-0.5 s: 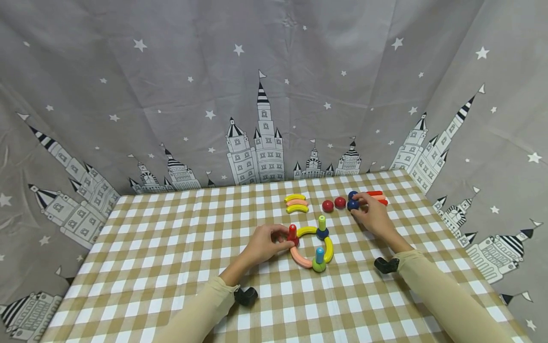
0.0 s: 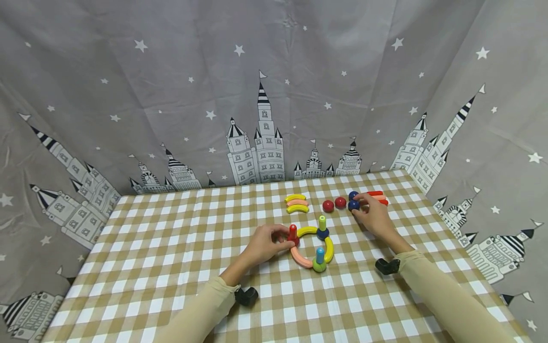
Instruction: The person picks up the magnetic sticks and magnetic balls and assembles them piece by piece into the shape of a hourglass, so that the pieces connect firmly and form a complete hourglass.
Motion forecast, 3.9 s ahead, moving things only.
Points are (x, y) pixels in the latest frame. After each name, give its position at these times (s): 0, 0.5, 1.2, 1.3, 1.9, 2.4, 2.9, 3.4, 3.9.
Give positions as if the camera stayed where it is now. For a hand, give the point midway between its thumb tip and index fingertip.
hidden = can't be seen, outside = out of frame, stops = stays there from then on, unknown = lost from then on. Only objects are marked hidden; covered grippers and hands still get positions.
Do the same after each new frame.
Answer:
dark blue magnetic ball: (354, 206) (354, 212) (347, 222) (344, 224) (325, 242) (322, 245) (317, 238) stops
right hand: (343, 205) (342, 212) (335, 222) (333, 225) (315, 242) (311, 246) (306, 236) stops

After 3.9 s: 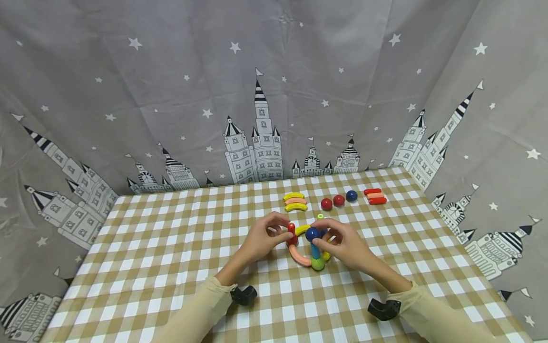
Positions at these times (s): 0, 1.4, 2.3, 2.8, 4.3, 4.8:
left hand: (282, 228) (294, 236) (293, 236) (293, 237) (299, 232) (301, 232)
right hand: (301, 234) (300, 233) (313, 218) (310, 220) (310, 237) (309, 238)

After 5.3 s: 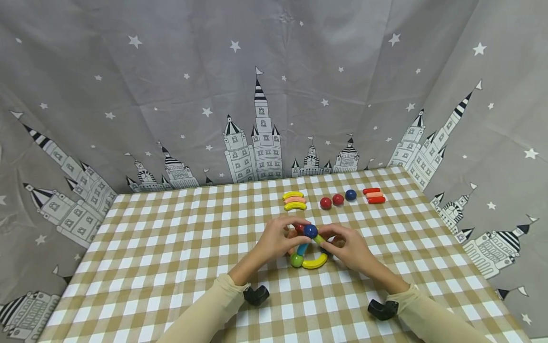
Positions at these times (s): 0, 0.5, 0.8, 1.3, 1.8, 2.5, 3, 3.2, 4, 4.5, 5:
short red magnetic stick: (377, 200) (377, 200) (377, 200) (377, 200) (375, 200) (376, 201) (377, 202) (376, 202) (368, 199) (352, 208) (329, 215)
right hand: (308, 238) (310, 233) (328, 218) (358, 195) (363, 196) (362, 201) (363, 202) (363, 203) (356, 201) (342, 205) (320, 213)

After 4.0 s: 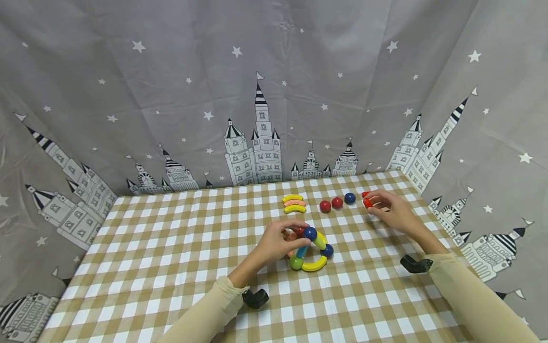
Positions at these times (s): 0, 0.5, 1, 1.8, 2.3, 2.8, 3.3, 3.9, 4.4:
short red magnetic stick: (367, 202) (351, 210) (329, 217) (312, 223) stops
right hand: (355, 204) (341, 207) (319, 215) (301, 222) (298, 223) (307, 218) (341, 203) (360, 194) (360, 197)

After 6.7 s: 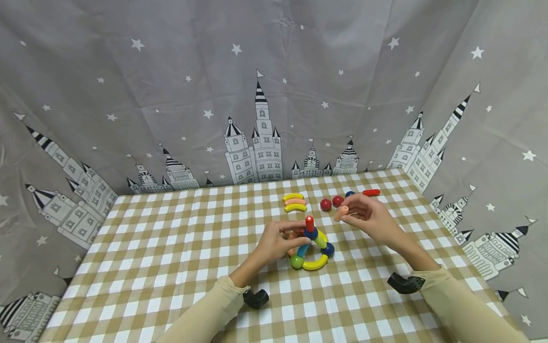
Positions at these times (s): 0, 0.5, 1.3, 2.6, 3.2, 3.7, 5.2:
short pink magnetic stick: (341, 213) (324, 222) stops
dark blue magnetic ball: (349, 194) (349, 194) (349, 194) (349, 194) (350, 196) (351, 196) (338, 207)
right hand: (331, 212) (314, 221) (311, 221) (340, 194) (340, 196) (340, 196) (328, 208)

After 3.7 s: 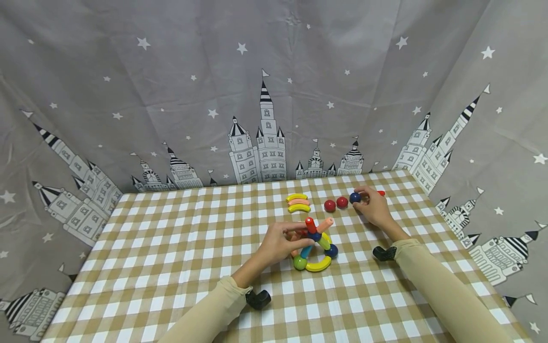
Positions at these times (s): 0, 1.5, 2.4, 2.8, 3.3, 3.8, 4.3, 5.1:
multicolored magnetic stick and ball assembly: (313, 249) (313, 249) (313, 249) (313, 249) (314, 249) (316, 249) (336, 253) (348, 254)
dark blue magnetic ball: (315, 235) (314, 235) (315, 235) (315, 235) (315, 236) (317, 236) (339, 239) (353, 243)
short red magnetic stick: (311, 226) (311, 226) (307, 226) (307, 226) (308, 226) (310, 226) (333, 229) (348, 232)
short pink magnetic stick: (325, 225) (325, 225) (322, 225) (322, 225) (322, 225) (324, 225) (347, 228) (362, 230)
dark blue magnetic ball: (355, 197) (343, 209) (330, 213) (330, 213) (330, 213) (333, 215) (357, 218) (375, 220)
left hand: (303, 234) (303, 234) (303, 235) (303, 234) (303, 235) (305, 235) (327, 238) (326, 222)
right hand: (344, 197) (332, 209) (319, 214) (319, 214) (312, 225) (310, 231) (331, 232) (343, 236)

